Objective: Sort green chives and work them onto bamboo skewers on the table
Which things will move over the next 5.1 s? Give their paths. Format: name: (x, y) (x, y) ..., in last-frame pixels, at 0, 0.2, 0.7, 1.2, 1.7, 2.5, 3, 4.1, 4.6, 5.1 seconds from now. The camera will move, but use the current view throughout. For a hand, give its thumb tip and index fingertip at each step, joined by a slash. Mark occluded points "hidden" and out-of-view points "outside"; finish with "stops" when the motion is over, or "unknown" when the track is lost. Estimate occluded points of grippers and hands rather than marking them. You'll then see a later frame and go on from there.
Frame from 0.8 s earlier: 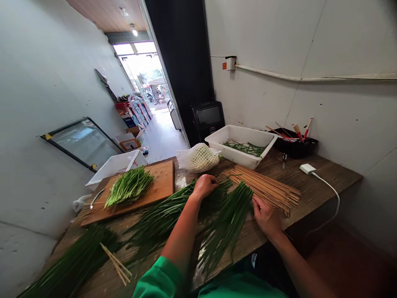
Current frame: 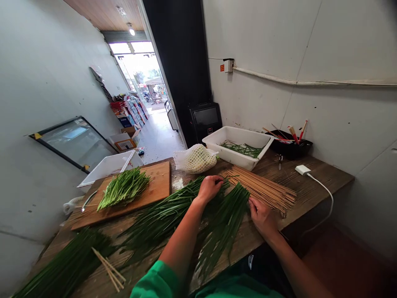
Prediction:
left hand: (222, 182)/(224, 181) (225, 184)/(227, 183) (227, 182)/(229, 180) (228, 182)/(229, 180) (229, 183)/(231, 180) (215, 201)/(209, 207) (203, 184)/(204, 183) (225, 181)/(228, 179) (230, 180)/(232, 179) (231, 180)/(232, 178)

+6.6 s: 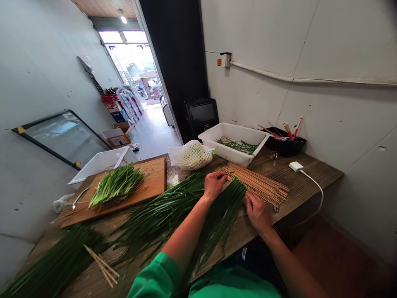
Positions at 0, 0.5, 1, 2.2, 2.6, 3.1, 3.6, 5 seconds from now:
single green chive leaf: (226, 175) (226, 174) (227, 175) (225, 179) (230, 180) (225, 176) (226, 176) (230, 182)
left hand: (227, 176)/(229, 175) (226, 176)/(228, 175) (226, 176)/(228, 175) (223, 179)/(228, 178) (231, 181)/(233, 182) (226, 177)/(228, 178) (226, 178)/(228, 175) (228, 182)/(232, 182)

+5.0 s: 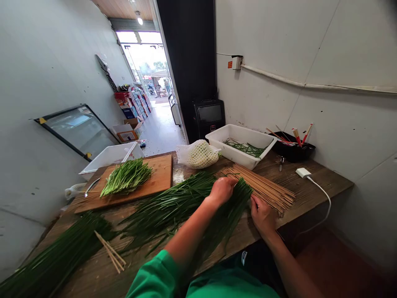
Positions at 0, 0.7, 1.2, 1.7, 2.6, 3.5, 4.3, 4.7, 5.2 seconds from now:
single green chive leaf: hidden hidden hidden (219, 178) (231, 177) (231, 178) hidden hidden hidden
left hand: (233, 183)/(237, 183) (199, 185)/(199, 182) (198, 184)/(199, 183) (218, 178)/(219, 178) (231, 178)/(233, 179) (231, 178)/(233, 177) (207, 181)/(208, 180) (214, 181)/(215, 180) (223, 177)/(226, 175)

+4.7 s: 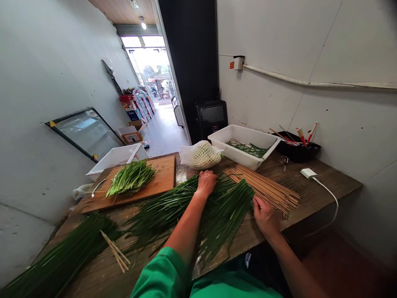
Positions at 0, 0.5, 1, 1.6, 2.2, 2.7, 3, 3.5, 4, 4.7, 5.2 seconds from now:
single green chive leaf: hidden (225, 177) (233, 179) (233, 177) (234, 180) hidden hidden hidden hidden hidden hidden
single green chive leaf: hidden hidden hidden hidden hidden hidden hidden hidden (217, 175) (232, 176) (232, 176)
left hand: (216, 182)/(216, 181) (225, 177)/(228, 176) (233, 179)/(236, 178) (232, 179)/(235, 178) (234, 181)/(239, 179) (206, 180)/(209, 179) (208, 183)/(209, 181) (210, 177)/(212, 178) (216, 174)/(218, 175) (231, 178)/(234, 177) (232, 179)/(233, 177)

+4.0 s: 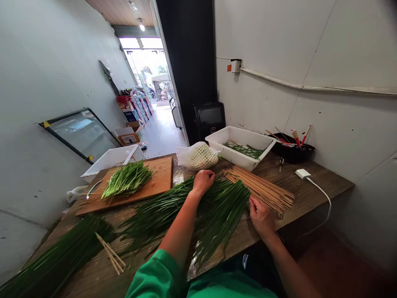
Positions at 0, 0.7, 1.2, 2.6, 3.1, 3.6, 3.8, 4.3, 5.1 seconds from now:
single green chive leaf: (215, 176) (229, 177) (229, 177) (230, 179) hidden hidden hidden hidden hidden
left hand: (214, 175)/(216, 176) (229, 179)/(231, 178) (229, 180)/(231, 178) (228, 180)/(232, 177) (223, 181)/(227, 179) (196, 181)/(197, 180) (198, 178)/(198, 178) (225, 180)/(229, 178) (230, 179)/(232, 177)

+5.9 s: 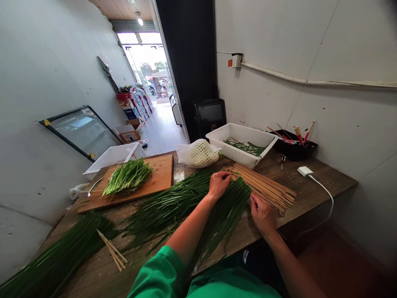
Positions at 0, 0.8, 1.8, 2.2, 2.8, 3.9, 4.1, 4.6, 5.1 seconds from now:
single green chive leaf: hidden hidden hidden hidden (213, 176) (214, 172) (216, 169) (221, 167) (227, 180)
left hand: (231, 176)/(233, 175) (231, 177)/(233, 175) (212, 176)/(215, 174) (207, 181)/(208, 180) (213, 175)/(214, 176) (215, 172)/(215, 172) (216, 169)/(217, 166) (219, 172)/(222, 166) (226, 182)/(229, 182)

